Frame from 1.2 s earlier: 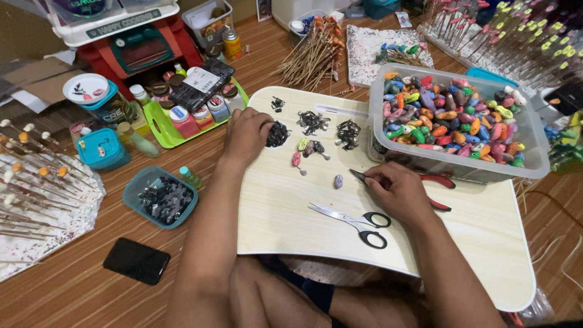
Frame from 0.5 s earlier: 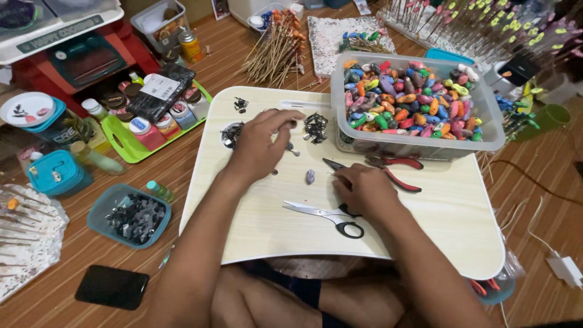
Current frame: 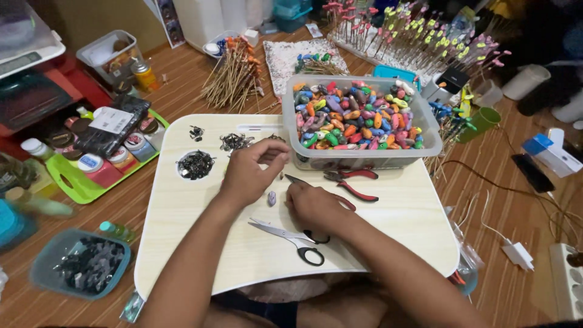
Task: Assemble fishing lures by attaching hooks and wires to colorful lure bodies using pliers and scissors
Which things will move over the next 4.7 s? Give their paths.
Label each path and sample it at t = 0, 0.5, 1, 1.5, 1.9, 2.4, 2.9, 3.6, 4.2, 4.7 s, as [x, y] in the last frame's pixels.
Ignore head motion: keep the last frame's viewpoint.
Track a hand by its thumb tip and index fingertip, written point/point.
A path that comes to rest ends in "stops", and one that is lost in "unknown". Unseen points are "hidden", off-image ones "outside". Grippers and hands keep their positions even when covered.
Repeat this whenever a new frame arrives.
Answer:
red-handled long-nose pliers: [302, 185] [303, 188] [310, 191] stops
small metal lure hook piece: [281, 172] [288, 162] [288, 155] [286, 165] [291, 166] [304, 175] [306, 169] [307, 170] [300, 167] [301, 166]
left hand: [285, 158]/[289, 149] [285, 162]/[287, 153] [284, 159]/[286, 144] [285, 155]/[291, 146] [287, 158]/[293, 148] [303, 183]/[304, 145] [298, 167]/[300, 174] [305, 175]/[307, 169] [297, 160]/[300, 160] [297, 166]/[299, 161]
right hand: [292, 205]/[296, 202] [306, 185]/[316, 182] [314, 175]/[308, 174] [328, 190]/[313, 194] [320, 190]/[307, 196] [310, 174]/[302, 173] [311, 168]/[310, 163] [310, 174]/[309, 165] [366, 130]/[367, 125] [369, 123]/[375, 125]

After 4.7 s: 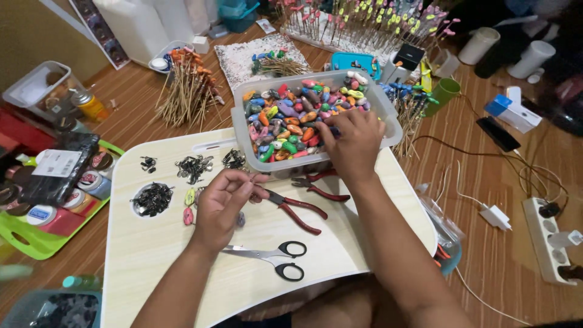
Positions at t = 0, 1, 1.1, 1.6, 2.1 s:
left hand: [248, 186]/[251, 180] [239, 184]/[240, 180] [239, 185]/[242, 180] [258, 188]/[254, 180] [261, 191]/[264, 184]
right hand: [320, 122]/[326, 123] [323, 120]/[329, 118] [322, 119]/[328, 121] [312, 134]/[312, 139] [277, 171]/[276, 178]

